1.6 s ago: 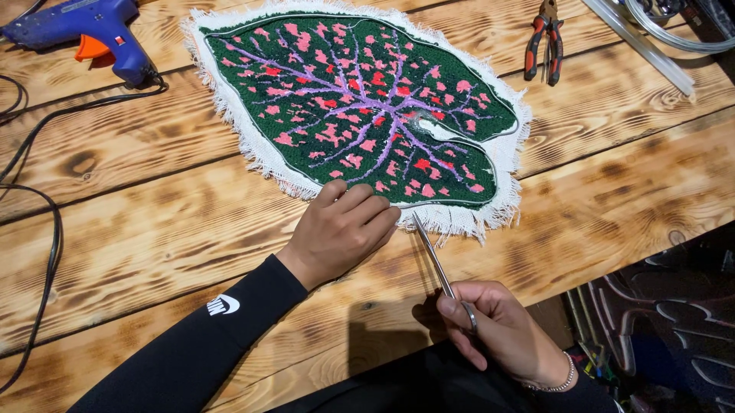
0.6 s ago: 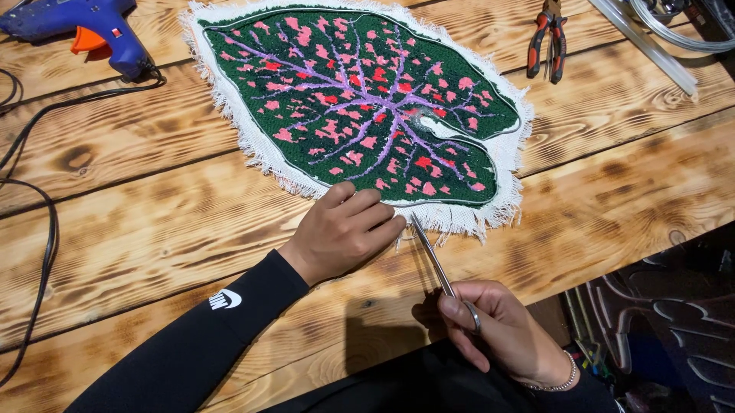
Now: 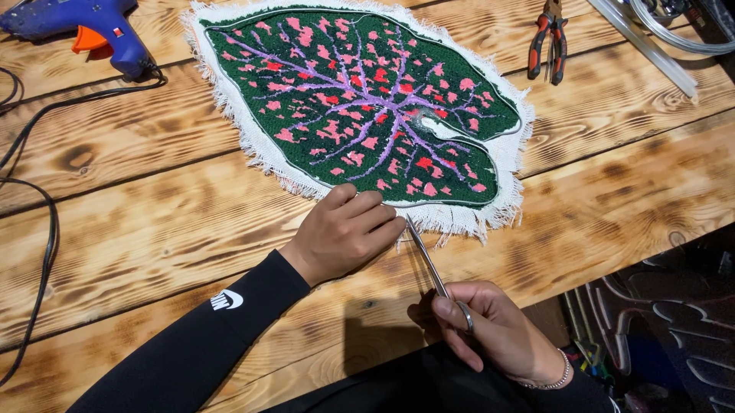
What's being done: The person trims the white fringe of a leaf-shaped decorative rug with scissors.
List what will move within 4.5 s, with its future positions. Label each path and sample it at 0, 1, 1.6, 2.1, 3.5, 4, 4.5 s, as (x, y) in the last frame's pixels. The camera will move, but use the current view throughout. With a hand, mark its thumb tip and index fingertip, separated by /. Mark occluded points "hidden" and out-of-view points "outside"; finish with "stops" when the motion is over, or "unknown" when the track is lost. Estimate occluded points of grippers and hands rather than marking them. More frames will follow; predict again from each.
metal scissors: (438, 280) (425, 274) (422, 272) (424, 271) (426, 270) (426, 272) (434, 284)
left hand: (390, 229)/(398, 219) (389, 232)/(399, 220) (391, 231)/(400, 221) (392, 232)/(400, 220) (392, 231)/(402, 220) (392, 230)/(398, 221) (373, 219)/(377, 205)
right hand: (440, 299)/(447, 332) (422, 296)/(430, 327) (416, 296)/(417, 320) (418, 289)/(425, 322) (422, 287)/(431, 320) (422, 292)/(431, 321) (442, 314)/(449, 344)

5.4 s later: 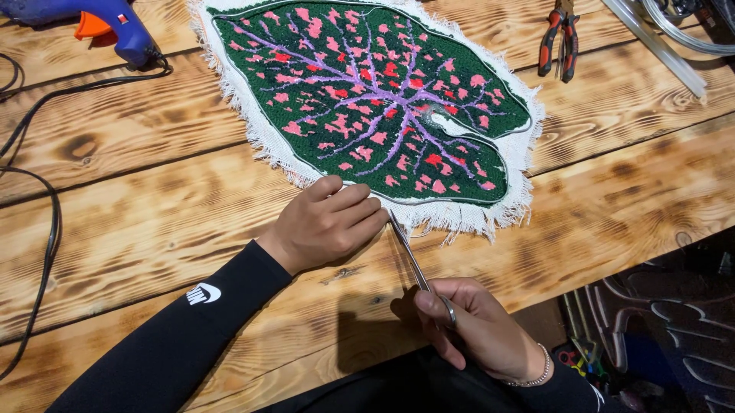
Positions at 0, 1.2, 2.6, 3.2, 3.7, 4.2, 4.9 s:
metal scissors: (419, 275) (435, 280) (420, 280) (414, 276) (415, 272) stops
left hand: (376, 221)/(379, 210) (386, 225)/(391, 215) stops
right hand: (423, 294)/(434, 325) (442, 297)/(450, 331) (417, 301)/(425, 334) (406, 298)/(394, 320) (406, 294)/(401, 319) (408, 296)/(398, 317) (412, 295)/(407, 318)

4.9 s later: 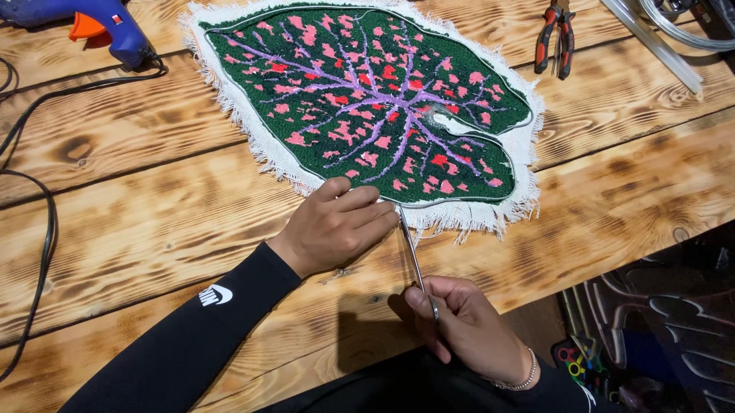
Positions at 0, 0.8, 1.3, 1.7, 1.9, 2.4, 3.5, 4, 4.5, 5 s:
metal scissors: (416, 268) (416, 271) (417, 269) (417, 269) (420, 270) (418, 269) (405, 272) (404, 270) (403, 270) (396, 265)
left hand: (384, 223)/(393, 213) (385, 222)/(390, 214) (386, 223)/(390, 216) (386, 224)/(390, 214) (386, 225)/(390, 215) (387, 223)/(391, 213) (361, 212)/(367, 203) stops
right hand: (411, 293)/(406, 317) (409, 296)/(396, 314) (414, 294)/(411, 319) (413, 296)/(408, 318) (416, 293)/(414, 321) (412, 294)/(406, 318) (408, 290)/(413, 324) (407, 290)/(412, 325) (404, 288)/(412, 325) (397, 284)/(397, 318)

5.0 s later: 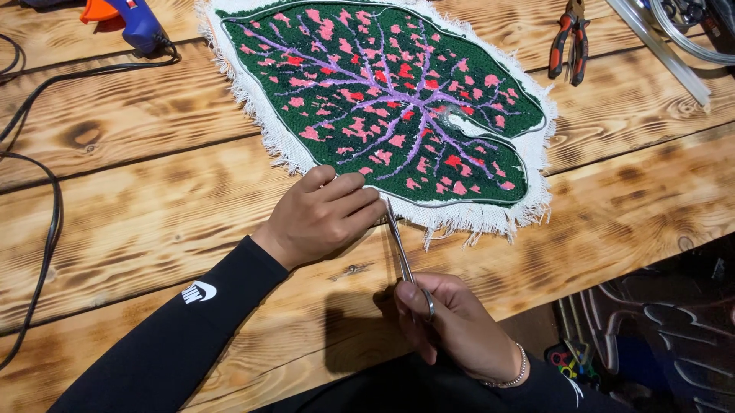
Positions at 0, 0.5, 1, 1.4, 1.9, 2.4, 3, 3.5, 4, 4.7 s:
metal scissors: (405, 265) (394, 263) (392, 262) (390, 260) (392, 260) stops
right hand: (406, 284)/(405, 319) (385, 278)/(384, 313) (381, 277)/(389, 318) (379, 278)/(385, 316) (383, 276)/(389, 319) (384, 278)/(390, 315) (384, 278)/(388, 309) (389, 274)/(393, 311) (389, 281)/(388, 313) (390, 280)/(382, 311)

